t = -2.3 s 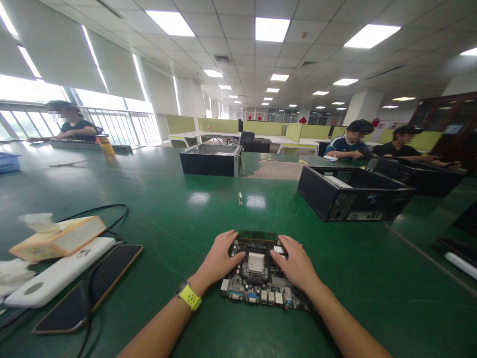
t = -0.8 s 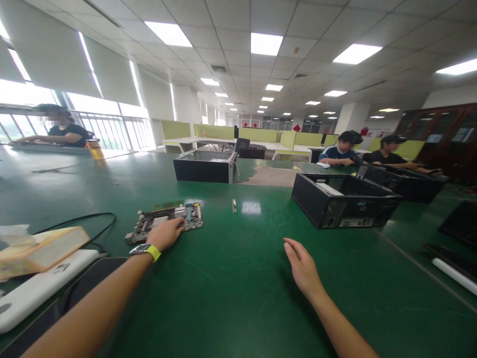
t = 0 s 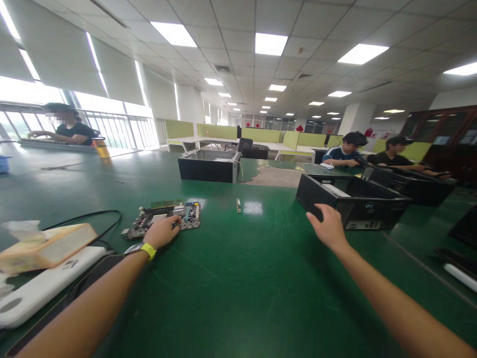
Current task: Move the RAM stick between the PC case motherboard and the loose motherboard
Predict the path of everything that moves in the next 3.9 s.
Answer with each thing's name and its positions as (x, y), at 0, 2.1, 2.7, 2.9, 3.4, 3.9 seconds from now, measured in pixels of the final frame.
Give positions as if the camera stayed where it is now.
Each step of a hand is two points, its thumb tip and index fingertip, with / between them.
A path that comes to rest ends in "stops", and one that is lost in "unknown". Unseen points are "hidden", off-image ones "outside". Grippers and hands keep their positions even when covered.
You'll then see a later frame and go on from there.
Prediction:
left hand: (180, 226)/(181, 224) (266, 243)/(267, 242) (256, 261)/(256, 252) (262, 262)/(258, 253) (252, 265)/(255, 259) (258, 267)/(258, 259)
right hand: (310, 213)/(315, 206) (271, 253)/(285, 261) (291, 251)/(290, 252) stops

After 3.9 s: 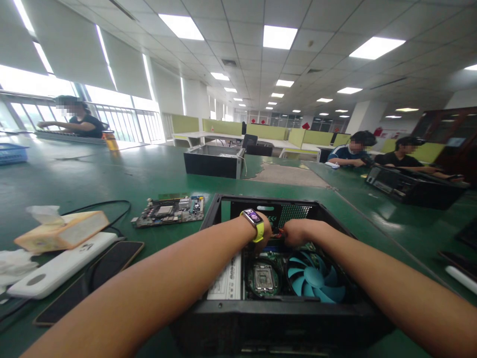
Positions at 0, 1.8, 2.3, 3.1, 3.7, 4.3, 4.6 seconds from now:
loose motherboard with green RAM stick: (171, 211) (182, 213) (245, 249) (251, 253) (270, 271) stops
open black PC case with teal fan: (274, 271) (344, 197) stops
left hand: (258, 259)/(259, 251) (180, 226)/(178, 215) (240, 276)/(243, 258) (225, 240)/(224, 225) (243, 259)/(245, 237) (251, 261)/(247, 234) (250, 261)/(246, 233)
right hand: (288, 245)/(290, 244) (331, 223)/(327, 208) (294, 228)/(299, 221) (281, 242)/(278, 240) (291, 237)/(290, 235) (285, 243)/(287, 239) (285, 245)/(284, 239)

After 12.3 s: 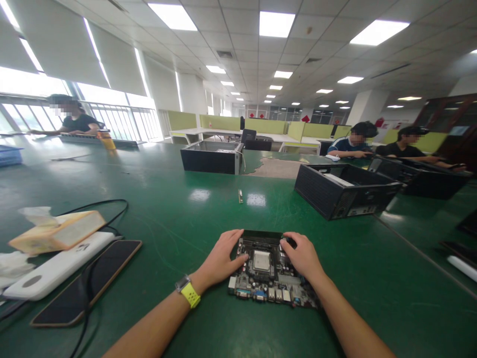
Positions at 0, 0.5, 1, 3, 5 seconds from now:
loose motherboard with green RAM stick: (269, 270) (270, 270) (271, 269) hidden (174, 205)
open black PC case with teal fan: (346, 191) (346, 191) (346, 191) (343, 190) (286, 258)
left hand: (245, 257)/(246, 231) (245, 257)/(247, 232) (285, 300)/(288, 270) unknown
right hand: (284, 241)/(283, 236) (284, 241)/(283, 236) (287, 233)/(284, 234) (332, 190)/(346, 184) (299, 226)/(298, 227)

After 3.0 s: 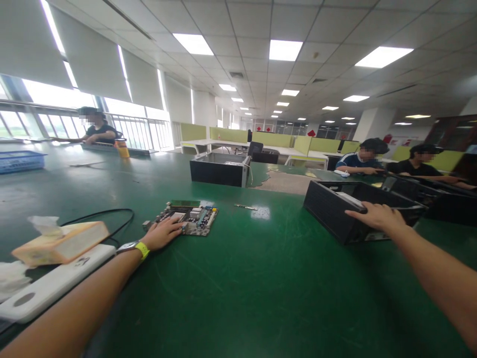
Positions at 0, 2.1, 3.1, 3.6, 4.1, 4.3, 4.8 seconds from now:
open black PC case with teal fan: (361, 212) (299, 290) stops
right hand: (347, 210)/(362, 204) (313, 251)/(312, 252) (306, 258)/(312, 258) (305, 257)/(312, 259) (305, 257)/(313, 259) (305, 258)/(313, 258) (304, 245)/(313, 248)

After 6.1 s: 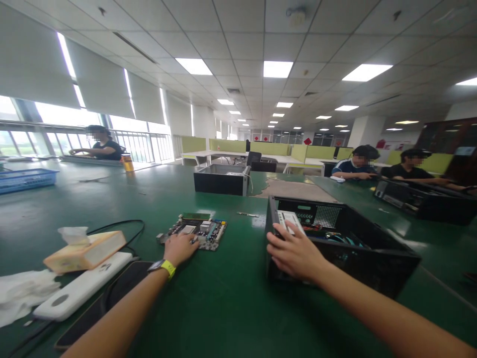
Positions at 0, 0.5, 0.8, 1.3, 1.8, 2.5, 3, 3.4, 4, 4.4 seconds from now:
loose motherboard with green RAM stick: (195, 233) (240, 266) (275, 293) (283, 298) stops
open black PC case with teal fan: (335, 249) (357, 219) stops
left hand: (198, 242)/(196, 239) (241, 286)/(242, 275) (284, 328)/(275, 299) (299, 314)/(285, 304) (260, 270)/(252, 253) (258, 275)/(251, 254) (258, 276)/(250, 255) stops
right hand: (275, 261)/(268, 249) (330, 235)/(321, 219) (324, 235)/(321, 220) (294, 257)/(297, 248) (288, 271)/(292, 259) stops

